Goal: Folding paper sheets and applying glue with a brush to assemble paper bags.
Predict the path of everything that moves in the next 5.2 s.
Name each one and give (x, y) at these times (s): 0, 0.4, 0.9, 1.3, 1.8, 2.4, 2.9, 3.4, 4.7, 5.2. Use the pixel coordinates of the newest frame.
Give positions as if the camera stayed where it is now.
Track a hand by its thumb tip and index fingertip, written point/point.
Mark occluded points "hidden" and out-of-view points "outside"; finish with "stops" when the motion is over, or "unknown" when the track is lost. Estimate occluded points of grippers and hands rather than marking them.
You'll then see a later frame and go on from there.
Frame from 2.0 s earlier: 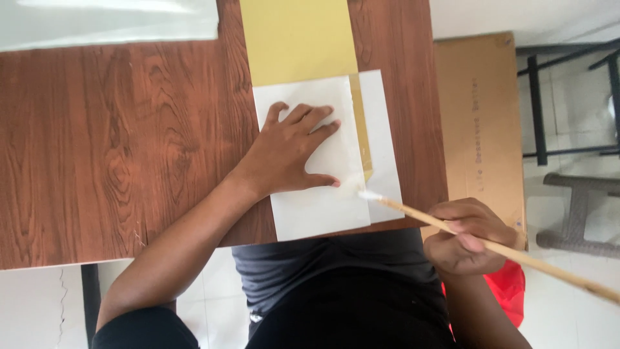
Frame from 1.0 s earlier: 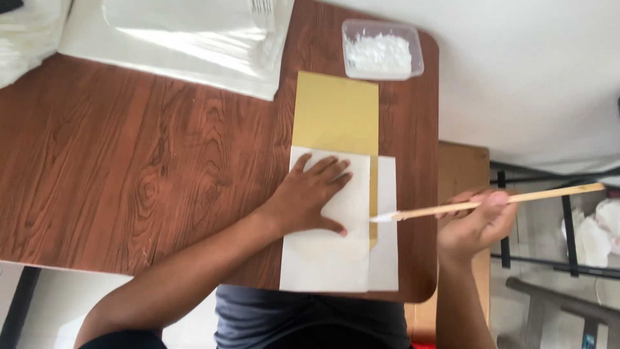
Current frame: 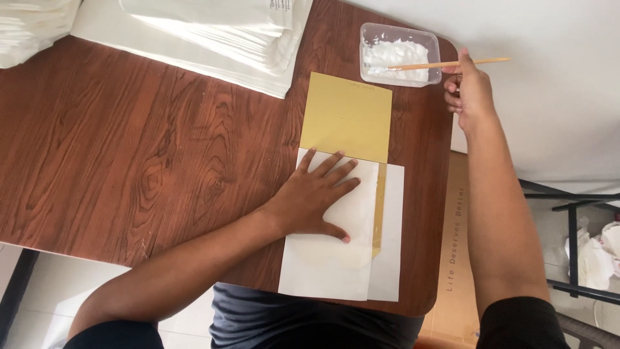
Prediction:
left hand: (349, 243)/(356, 181) (349, 231)/(357, 184) (352, 228)/(358, 180) (357, 231)/(363, 182) (353, 228)/(362, 183) stops
right hand: (463, 49)/(444, 72) (481, 148)/(460, 163) (398, 300)/(411, 284) (390, 296)/(407, 276) (400, 251)/(417, 236) (388, 230)/(393, 233) (381, 231)/(385, 236) (380, 231)/(383, 237) (384, 181)/(376, 162) (383, 183)/(371, 171)

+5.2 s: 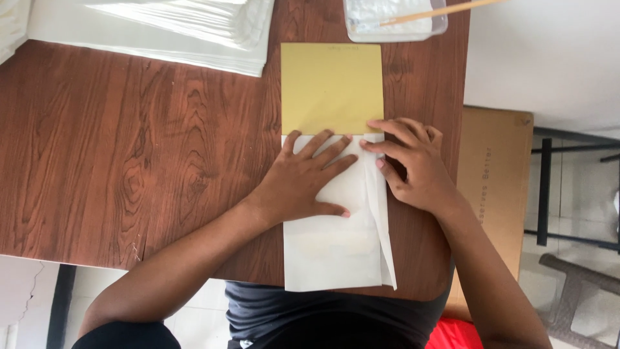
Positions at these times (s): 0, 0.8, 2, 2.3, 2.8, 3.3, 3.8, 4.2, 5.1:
white paper sheet folded into a bag: (335, 211) (337, 207) (337, 206) (337, 206) (337, 206) (337, 206) (339, 208) (353, 215) (339, 252)
yellow cardboard template: (332, 88) (332, 88) (332, 88) (332, 88) (332, 88) (332, 88) (343, 115) (356, 142) (340, 151)
left hand: (346, 214)/(353, 160) (348, 215)/(355, 161) (355, 218)/(356, 157) (354, 219)/(356, 157) (353, 219)/(357, 157) (351, 220)/(356, 158) (353, 218)/(359, 159) (350, 270)/(358, 205) (324, 337)/(327, 281)
right hand: (378, 162)/(364, 149) (384, 230)/(374, 213) (397, 324)/(390, 292) (390, 283)/(384, 256) (388, 248)/(378, 215) (381, 273)/(375, 239) (383, 311)/(386, 285) (375, 319)/(371, 307) (360, 327)/(377, 285)

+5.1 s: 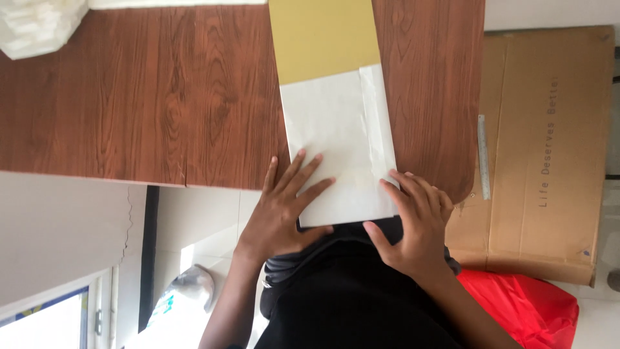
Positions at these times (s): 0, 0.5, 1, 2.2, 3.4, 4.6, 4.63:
white paper sheet folded into a bag: (341, 147) (336, 140) (330, 137) (325, 136) (330, 135) (330, 152) (329, 151)
yellow cardboard template: (325, 35) (317, 16) (309, 18) (312, 19) (318, 15) (308, 41) (307, 40)
left hand: (335, 232)/(333, 180) (321, 161)/(304, 113) (324, 191)/(311, 134) (289, 180)/(318, 163) (330, 179)/(324, 125) (338, 160)/(322, 164) (337, 158)/(322, 164)
right hand: (366, 219)/(382, 180) (380, 112)/(364, 80) (374, 105)/(364, 81) (369, 197)/(372, 181) (338, 165)/(347, 153) (354, 164)/(361, 167) (353, 163)/(361, 166)

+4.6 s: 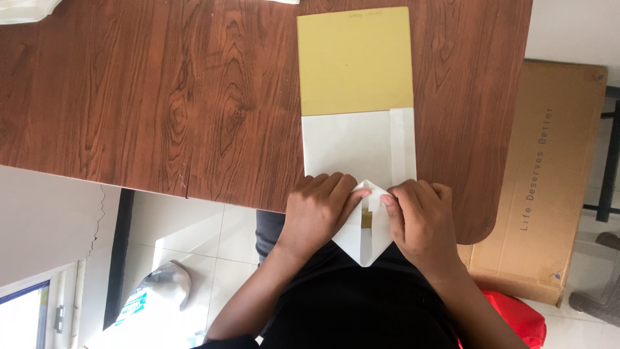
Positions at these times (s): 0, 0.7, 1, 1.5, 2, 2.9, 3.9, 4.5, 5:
white paper sheet folded into a bag: (360, 181) (360, 173) (359, 171) stops
yellow cardboard template: (356, 61) (353, 55) (351, 54) (351, 53) (353, 51) (352, 50) (343, 50) stops
left hand: (370, 191)/(350, 193) (370, 168)/(349, 179) (368, 158)/(347, 175) (367, 148)/(345, 166) (363, 181)/(368, 169) (367, 222)/(370, 154) (355, 197)/(363, 157) (359, 192)/(370, 152) (357, 190)/(370, 149)
right hand: (384, 196)/(389, 198) (381, 186)/(384, 185) (388, 185)/(400, 190) (383, 183)/(402, 169) (381, 183)/(390, 174) (366, 238)/(365, 184) (446, 82)/(455, 71) outside outside

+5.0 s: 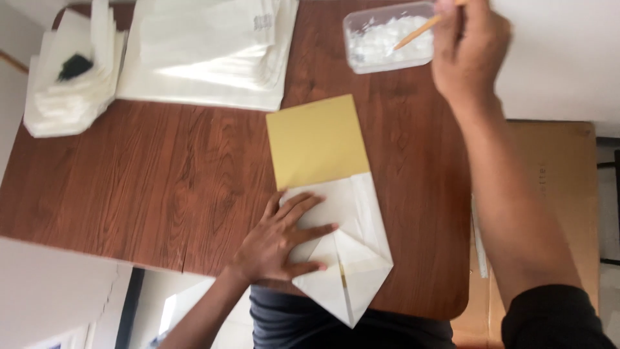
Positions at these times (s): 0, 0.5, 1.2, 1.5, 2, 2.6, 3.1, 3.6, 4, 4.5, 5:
wooden glue brush: (436, 19) (428, 222) (375, 253) (383, 256) (384, 260) (391, 271) (389, 276) (374, 290) (388, 309) (357, 306) (387, 295)
right hand: outside/(452, 9) (523, 208)/(485, 221) (454, 249)/(443, 248) (468, 256)/(453, 244) (461, 266)/(454, 262) (469, 275)/(457, 267) (470, 278)/(454, 264) (430, 287)/(422, 277) (425, 297)/(419, 284) (431, 300)/(426, 280) (466, 300)/(461, 283)

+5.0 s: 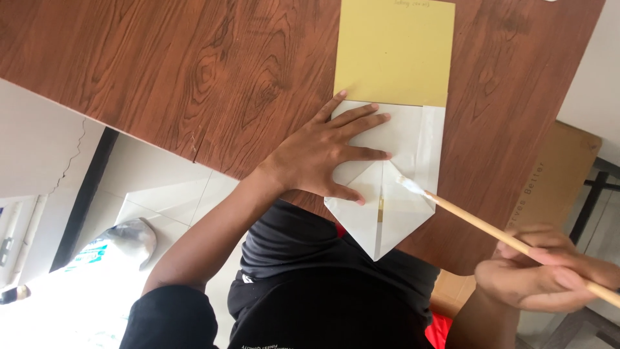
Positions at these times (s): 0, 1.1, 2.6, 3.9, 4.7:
wooden glue brush: (515, 243) outside outside outside hidden
white paper sheet folded into a bag: (384, 174) (384, 174) (392, 171) (394, 170) (395, 166)
yellow cardboard template: (394, 51) (394, 51) (394, 51) (394, 51) (412, 46)
left hand: (365, 202)/(389, 158) (370, 204)/(377, 152) (369, 209)/(374, 185) (377, 213)/(371, 194) (389, 234)/(384, 190)
right hand: (572, 269)/(547, 250) outside (395, 161)/(391, 156) (395, 199)/(393, 208) (393, 225)/(397, 197)

